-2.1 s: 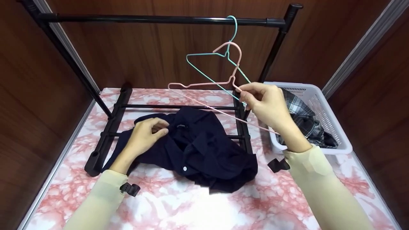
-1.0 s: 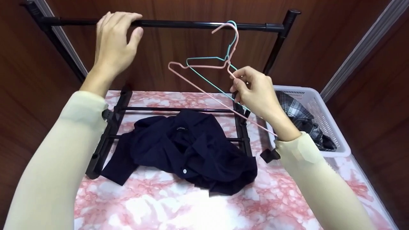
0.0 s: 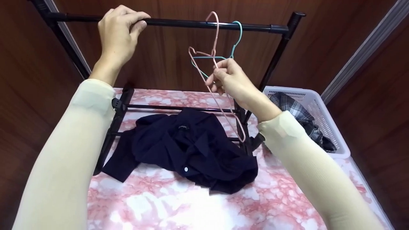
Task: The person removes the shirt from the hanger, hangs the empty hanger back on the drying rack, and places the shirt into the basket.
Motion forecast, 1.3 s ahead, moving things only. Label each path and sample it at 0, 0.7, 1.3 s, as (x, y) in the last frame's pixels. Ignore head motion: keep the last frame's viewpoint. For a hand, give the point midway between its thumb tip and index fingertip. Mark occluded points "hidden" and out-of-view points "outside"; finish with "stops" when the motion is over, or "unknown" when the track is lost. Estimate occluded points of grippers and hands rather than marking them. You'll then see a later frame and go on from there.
pink hanger: (214, 78) (204, 78) hidden
right hand: (218, 68) (208, 69) unknown

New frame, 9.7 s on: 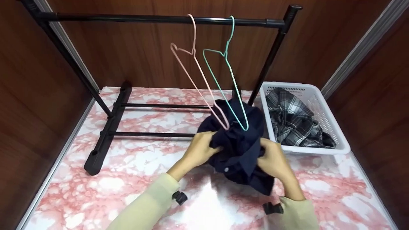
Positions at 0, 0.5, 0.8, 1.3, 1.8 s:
navy blue shirt: (238, 144) (265, 143) (284, 134) (306, 114) hidden
left hand: (227, 141) (252, 140) (270, 132) (295, 111) unknown
right hand: (256, 150) (281, 147) (301, 137) (327, 108) unknown

